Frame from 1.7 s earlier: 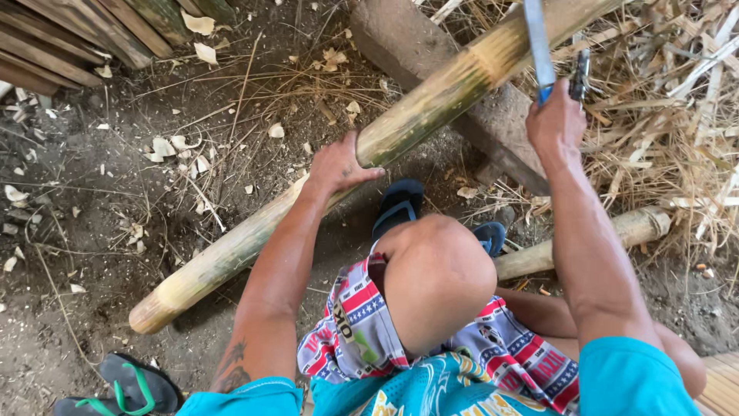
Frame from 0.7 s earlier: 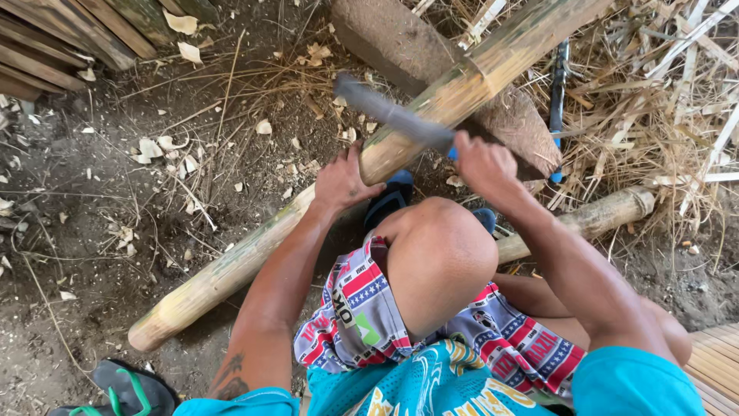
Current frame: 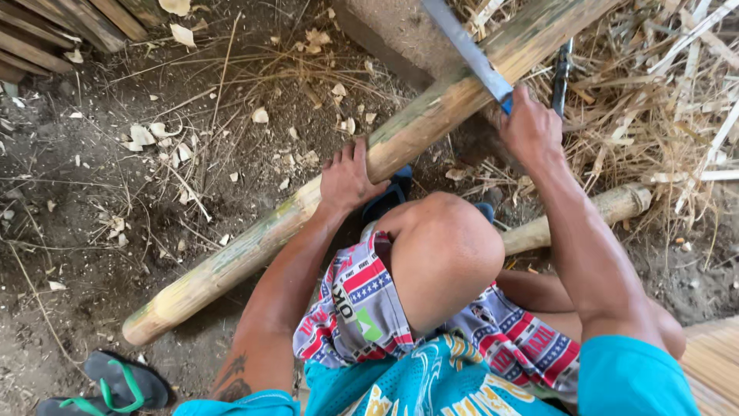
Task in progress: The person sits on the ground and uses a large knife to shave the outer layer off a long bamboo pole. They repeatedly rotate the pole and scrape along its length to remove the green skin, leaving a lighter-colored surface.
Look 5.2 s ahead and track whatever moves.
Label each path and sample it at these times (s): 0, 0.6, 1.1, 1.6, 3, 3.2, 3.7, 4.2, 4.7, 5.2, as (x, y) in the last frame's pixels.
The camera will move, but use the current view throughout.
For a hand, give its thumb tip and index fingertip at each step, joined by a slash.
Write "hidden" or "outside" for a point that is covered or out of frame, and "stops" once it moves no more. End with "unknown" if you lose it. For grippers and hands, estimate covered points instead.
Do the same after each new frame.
long green bamboo pole: (387, 150) (393, 151) (388, 144) (388, 142) (386, 135) (383, 140) (383, 138) (394, 140) stops
large knife with blue handle: (476, 60) (577, 45) (470, 67) (433, 83) (526, 37) (402, 121) (477, 50) (470, 63) (441, 82) (469, 66)
left hand: (386, 187)/(360, 135) (388, 186)/(363, 136) (385, 183)/(354, 132) (386, 181)/(353, 130) (385, 174)/(354, 127) (387, 171)/(354, 125) (386, 172)/(354, 130) (388, 183)/(361, 128) stops
right hand: (496, 120)/(501, 108) (575, 103)/(593, 95) (487, 124)/(503, 118) (472, 138)/(485, 125) (535, 93)/(554, 76) (463, 142)/(464, 133) (510, 113)/(519, 103) (492, 131)/(509, 117) (484, 140)/(493, 125) (503, 127)/(516, 117)

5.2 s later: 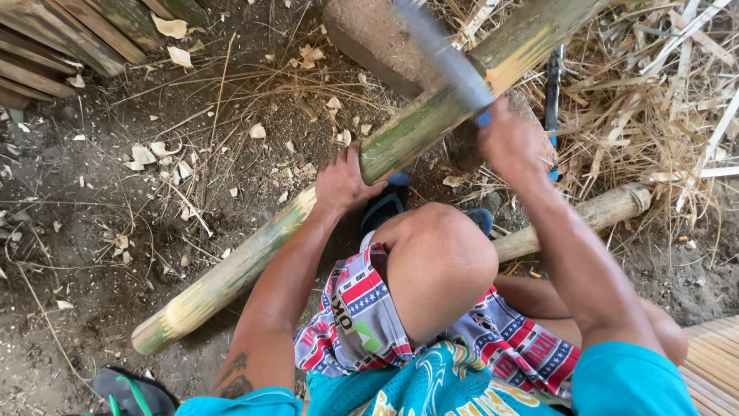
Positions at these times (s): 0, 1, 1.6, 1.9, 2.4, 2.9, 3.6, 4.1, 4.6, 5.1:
long green bamboo pole: (385, 148) (385, 145) (376, 138) (370, 141) (369, 142) (372, 137) (369, 138) (367, 141) (370, 150) (372, 150)
large knife with blue handle: (454, 67) (462, 70) (391, 112) (436, 57) (480, 38) (411, 77) (401, 99) (514, 47) (379, 120) (400, 116)
left hand: (384, 186)/(353, 141) (382, 186)/(355, 140) (371, 180)/(336, 132) (375, 181)/(339, 136) (373, 179)/(336, 135) (371, 176)/(336, 137) (369, 177)/(339, 132) (370, 178)/(336, 137) (375, 184)/(341, 137) (376, 185)/(341, 141)
right hand: (490, 127)/(503, 115) (513, 129)/(521, 104) (442, 157)/(444, 148) (471, 124)/(479, 112) (505, 95)/(512, 88) (463, 129)/(465, 119) (467, 126)/(464, 115) (519, 111)/(531, 100) (439, 160)/(438, 145) (468, 144)/(470, 139)

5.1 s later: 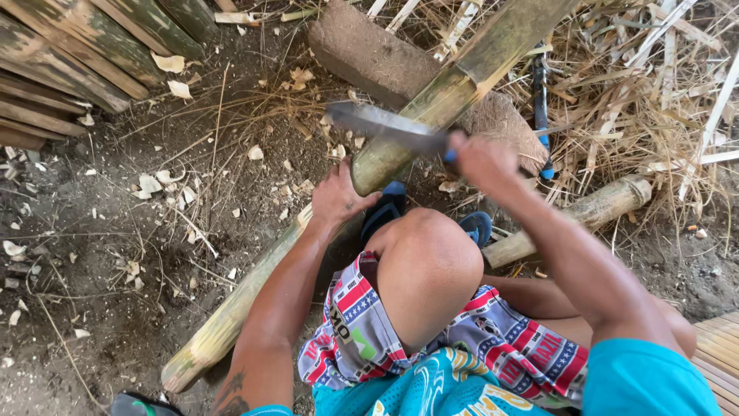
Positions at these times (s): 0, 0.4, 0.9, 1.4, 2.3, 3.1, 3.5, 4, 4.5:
large knife with blue handle: (398, 131) (402, 117) (388, 146) (390, 129) (552, 68) (380, 156) (390, 150) (398, 125) (449, 67)
right hand: (466, 153)/(469, 148) (460, 156)/(460, 145) (452, 167)/(443, 149) (461, 150)/(458, 142) (530, 133)/(546, 125) (445, 174)/(447, 163) (459, 163)/(462, 156) (458, 152)/(468, 139) (481, 120)/(496, 109)

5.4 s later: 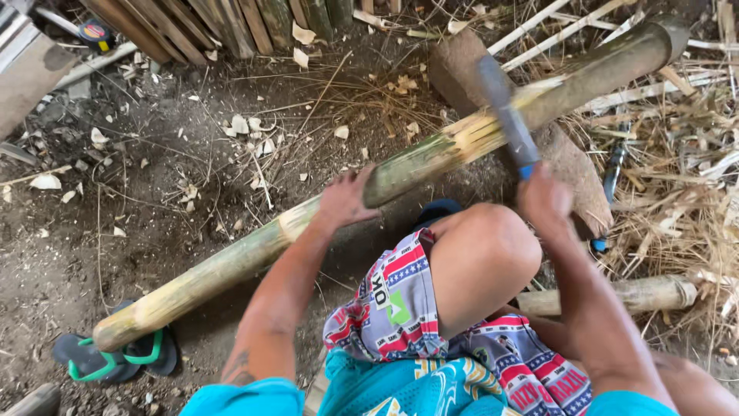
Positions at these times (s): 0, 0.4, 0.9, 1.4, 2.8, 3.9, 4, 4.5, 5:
long green bamboo pole: (372, 187) (369, 192) (330, 202) (312, 212) (319, 205) (303, 212) (301, 213) (307, 216) (300, 218)
large knife with blue handle: (510, 120) (592, 90) (551, 69) (489, 85) (598, 73) (516, 110) (606, 74) (551, 87) (603, 77)
left hand: (381, 218)/(370, 163) (403, 214)/(392, 162) (368, 214)/(370, 155) (401, 190)/(384, 140) (426, 191)/(408, 137) (429, 192)/(422, 138) stops
right hand: (525, 180)/(541, 173) (582, 144)/(609, 137) (556, 134)/(579, 120) (508, 139)/(533, 120) (599, 132)/(612, 133) (553, 162)/(558, 153) (597, 141)/(613, 133) (556, 154)/(574, 140) (591, 143)/(612, 135)

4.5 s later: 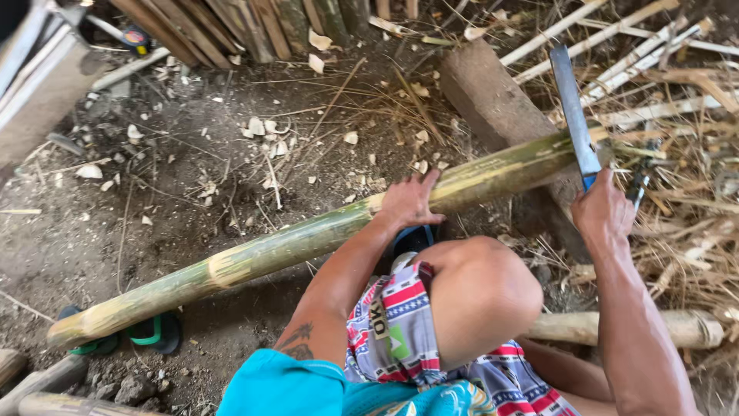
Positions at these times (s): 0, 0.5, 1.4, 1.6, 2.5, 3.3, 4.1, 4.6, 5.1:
long green bamboo pole: (309, 237) (302, 239) (294, 234) (296, 240) (300, 236) (305, 232) stops
large knife with blue handle: (576, 121) (634, 115) (621, 116) (582, 121) (535, 139) (518, 147) (539, 135) (498, 147) (563, 132)
left hand: (443, 226)/(436, 171) (441, 225)/(437, 169) (436, 220)/(429, 166) (436, 217)/(422, 177) stops
right hand: (576, 192)/(596, 179) (615, 183)/(639, 177) (612, 186)/(625, 181) (593, 194)/(611, 183) (550, 210)/(572, 194) (558, 202)/(567, 193) (552, 203)/(570, 191) (533, 205)/(543, 191) (578, 200)/(595, 189)

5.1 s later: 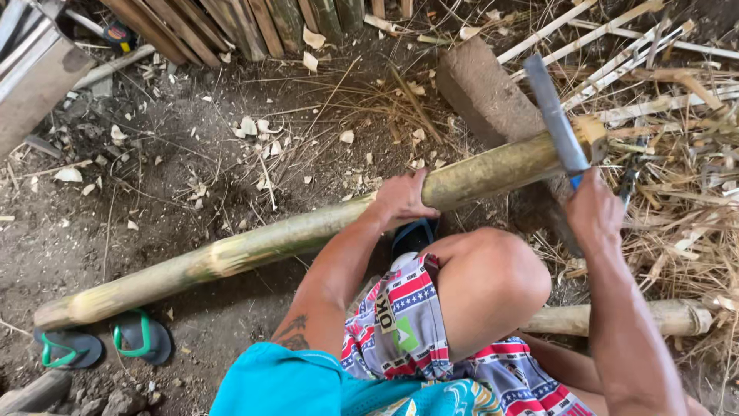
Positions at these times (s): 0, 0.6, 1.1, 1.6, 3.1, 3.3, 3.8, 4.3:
long green bamboo pole: (306, 231) (310, 234) (311, 231) (312, 232) (321, 231) stops
large knife with blue handle: (558, 125) (553, 130) (563, 131) (578, 130) (552, 136) (477, 179) (552, 134) (481, 170)
left hand: (435, 219)/(422, 173) (447, 234)/(438, 176) (446, 230)/(439, 173) (445, 229)/(439, 173) (449, 225)/(438, 174) (449, 225)/(437, 173) (447, 222)/(437, 172) (446, 218)/(434, 168)
right hand: (574, 191)/(590, 180) (565, 194)/(581, 187) (584, 195)/(594, 188) (603, 191)/(612, 183) (580, 187)/(575, 198) (543, 213)/(543, 205) (589, 195)/(592, 189) (544, 209)/(545, 198)

